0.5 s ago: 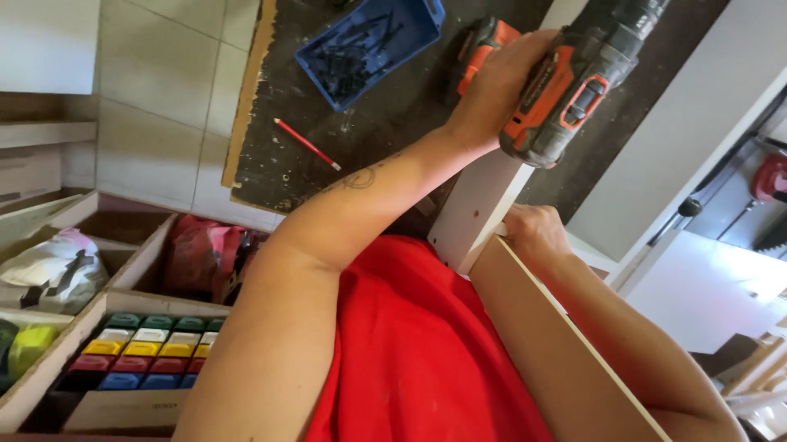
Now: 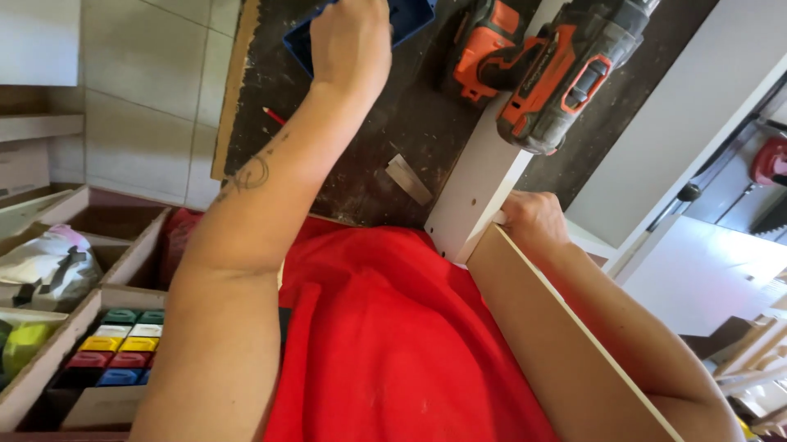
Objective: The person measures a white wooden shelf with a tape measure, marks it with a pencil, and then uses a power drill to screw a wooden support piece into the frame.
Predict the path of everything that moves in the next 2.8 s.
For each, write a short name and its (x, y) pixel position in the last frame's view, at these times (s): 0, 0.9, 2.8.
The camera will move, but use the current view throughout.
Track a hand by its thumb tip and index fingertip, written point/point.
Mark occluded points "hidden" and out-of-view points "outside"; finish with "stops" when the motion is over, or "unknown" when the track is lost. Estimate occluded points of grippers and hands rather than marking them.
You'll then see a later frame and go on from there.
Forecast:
left hand: (373, 16)/(369, 37) (449, 195)/(446, 198) outside

